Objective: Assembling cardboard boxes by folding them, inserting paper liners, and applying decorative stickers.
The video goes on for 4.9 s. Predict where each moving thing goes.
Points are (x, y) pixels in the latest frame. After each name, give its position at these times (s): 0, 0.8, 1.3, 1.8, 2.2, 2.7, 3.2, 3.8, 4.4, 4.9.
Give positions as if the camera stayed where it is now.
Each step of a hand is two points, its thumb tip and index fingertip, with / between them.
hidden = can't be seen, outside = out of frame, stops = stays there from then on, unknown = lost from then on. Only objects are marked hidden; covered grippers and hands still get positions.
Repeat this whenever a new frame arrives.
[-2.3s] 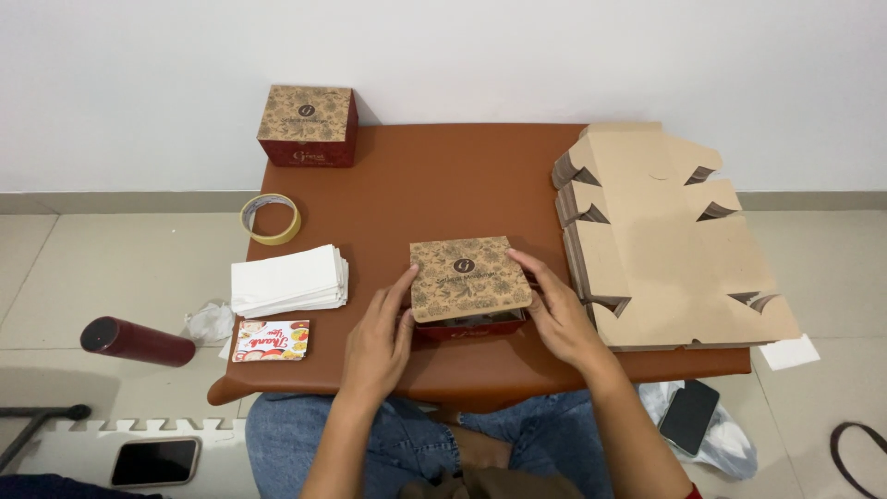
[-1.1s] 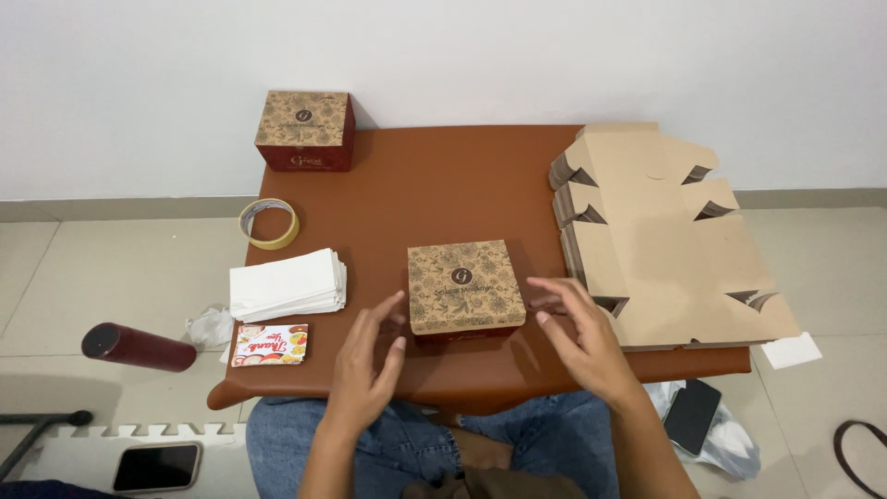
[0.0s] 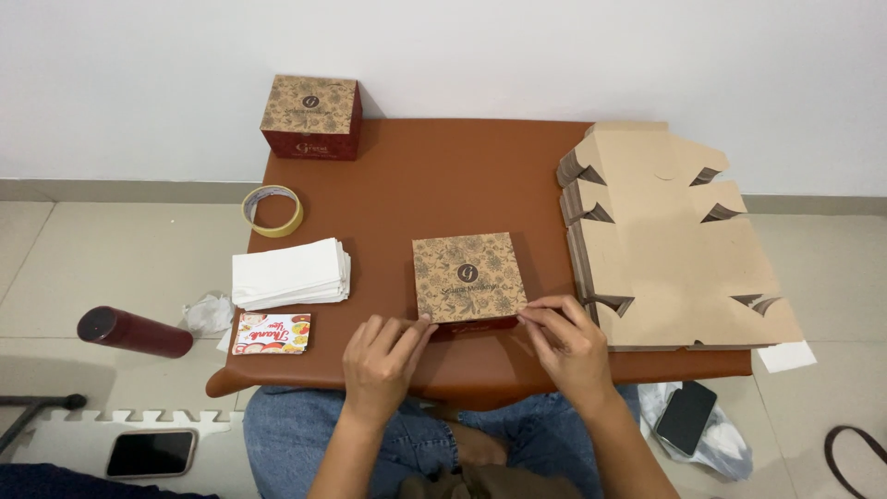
assembled red box with floral kraft lid: (468, 283) (456, 261) (418, 165) (400, 124) (396, 111) (398, 115) stops
left hand: (427, 323)/(423, 319) (409, 301)/(410, 296) (393, 223)/(377, 184) (382, 188)/(358, 138) (393, 175)/(354, 131) (434, 210)/(405, 176) (462, 339)/(449, 294) (550, 344)/(569, 300) (577, 353)/(601, 315) (579, 352)/(607, 319)
right hand: (527, 323)/(524, 311) (513, 300)/(510, 289) (461, 192)/(459, 188) (445, 171)/(437, 144) (438, 171)/(431, 131) (441, 173)/(437, 130) (492, 300)/(491, 274) (599, 342)/(619, 303) (602, 334)/(613, 302) (611, 327)/(615, 302)

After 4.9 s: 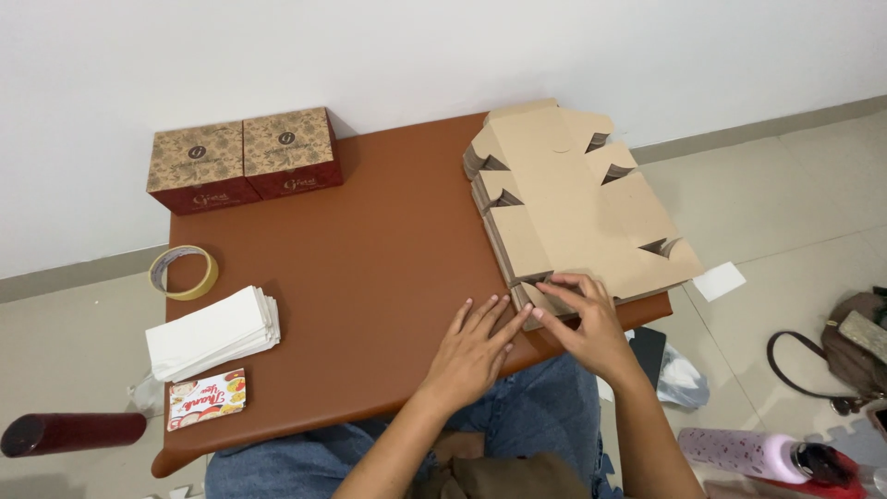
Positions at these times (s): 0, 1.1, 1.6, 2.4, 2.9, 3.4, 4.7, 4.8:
die-cut kraft and red cardboard box blank: (575, 207) (587, 207) (441, 271) (400, 291) (402, 289) (394, 291) (405, 325) (404, 327)
left hand: (509, 345)/(530, 308) (508, 349)/(525, 312) (379, 407)/(347, 360) (332, 374)/(308, 330) (328, 370)/(315, 328) (369, 390)/(329, 336) (329, 363)/(296, 330) (330, 365)/(298, 330)
right hand: (535, 314)/(537, 289) (601, 295)/(583, 264) (395, 383)/(380, 360) (456, 346)/(445, 316) (339, 411)/(347, 339) (431, 362)/(438, 303) (412, 403)/(421, 341) (375, 426)/(379, 356)

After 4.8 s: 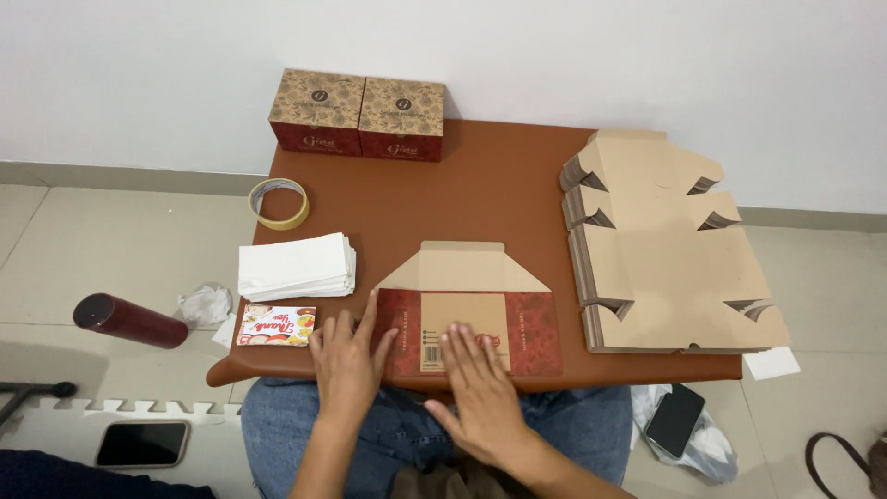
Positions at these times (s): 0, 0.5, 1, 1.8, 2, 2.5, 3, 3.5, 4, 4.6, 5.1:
die-cut kraft and red cardboard box blank: (463, 313) (463, 316) (460, 314) (459, 310) (460, 310) (461, 309) (506, 298) (468, 308) (471, 308) (459, 297) (462, 260)
left hand: (391, 330)/(371, 289) (414, 389)/(411, 348) (425, 338)/(408, 314) (447, 324)/(434, 289) (448, 324)/(434, 289) (444, 337)/(465, 292) (481, 344)/(473, 328) (422, 354)/(419, 305) (428, 348)/(416, 307) (432, 349)/(418, 312) (479, 385)/(483, 352)
right hand: (427, 401)/(445, 334) (490, 334)/(480, 294) (497, 364)/(511, 321) (489, 321)/(517, 276) (483, 288)/(513, 251) (524, 340)/(540, 310) (585, 312)/(592, 303) (464, 362)/(473, 312) (485, 293)/(508, 254) (534, 352)/(534, 318) (533, 211)/(526, 207)

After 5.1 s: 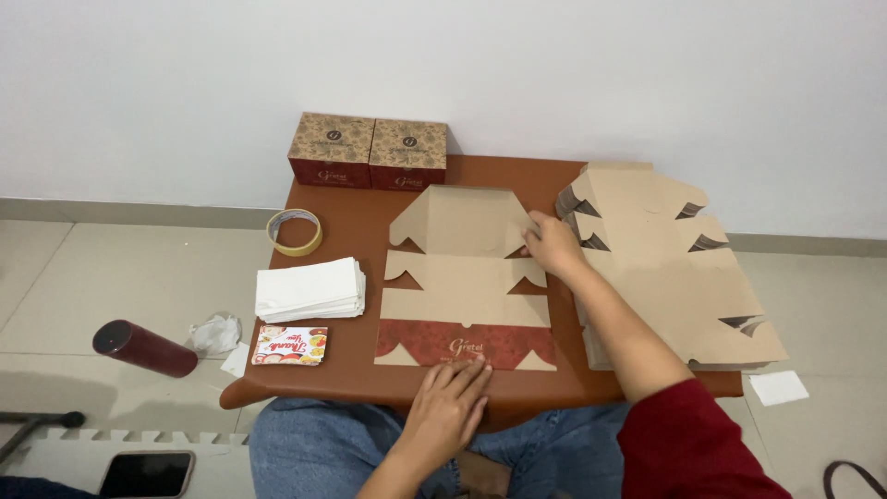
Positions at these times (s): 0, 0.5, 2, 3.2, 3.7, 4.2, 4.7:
die-cut kraft and red cardboard box blank: (466, 281) (467, 272) (472, 299) (459, 300) (457, 295) stops
left hand: (484, 399)/(487, 367) (449, 343)/(438, 295) (510, 385)/(493, 330) (514, 382)/(491, 330) stops
right hand: (530, 236)/(524, 232) (514, 321)/(519, 294) (522, 385)/(549, 354) (506, 305)/(499, 282) (497, 259)/(508, 244) (501, 248)/(483, 217) (475, 244)/(494, 216)

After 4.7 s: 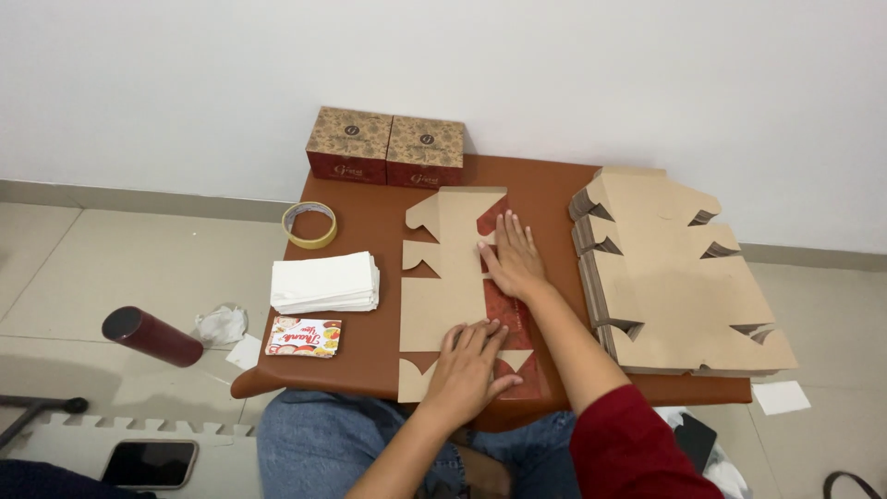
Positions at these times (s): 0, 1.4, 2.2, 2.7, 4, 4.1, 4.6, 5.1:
left hand: (522, 378)/(502, 327) (445, 395)/(436, 361) (458, 390)/(457, 377) (448, 373)/(412, 331) (458, 302)/(431, 275) (456, 305)/(431, 277) (451, 290)/(439, 260) (445, 274)/(447, 230)
right hand: (484, 244)/(503, 217) (516, 411)/(526, 355) (487, 423)/(485, 373) (485, 425)/(483, 375) (483, 432)/(482, 375) stops

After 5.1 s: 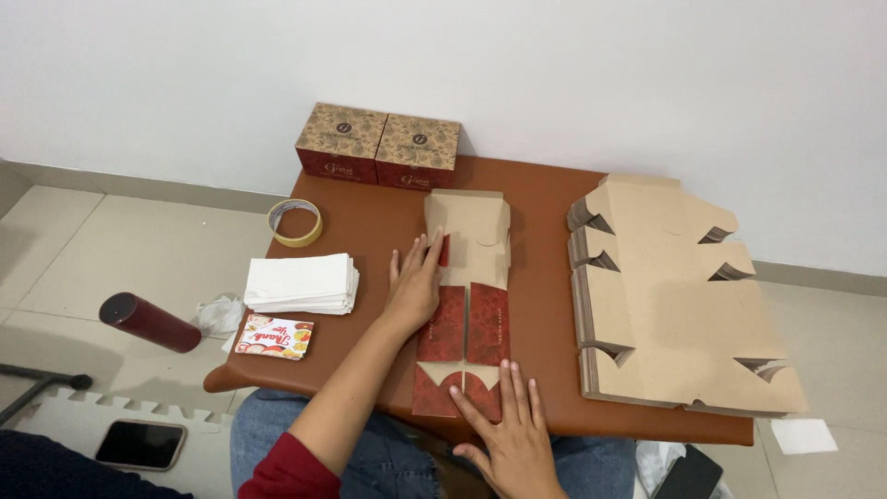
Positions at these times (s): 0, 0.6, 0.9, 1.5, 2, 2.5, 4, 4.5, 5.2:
die-cut kraft and red cardboard box blank: (463, 304) (463, 303) (464, 303) (475, 309) (474, 303) (464, 294) (486, 302) (450, 316) (456, 300)
left hand: (434, 277)/(438, 231) (463, 237)/(450, 213) (459, 231)/(456, 209) (414, 241)/(400, 240) (466, 335)/(471, 331) (468, 329)/(468, 330) (456, 380)/(464, 381) (433, 417)/(439, 415) (409, 379)/(409, 370)
right hand: (452, 445)/(455, 388) (452, 445)/(455, 389) (472, 426)/(471, 385) (576, 414)/(571, 387) (532, 417)/(536, 410) (511, 375)/(509, 366) (601, 362)/(597, 347) (502, 445)/(472, 388) (452, 356)/(454, 348)

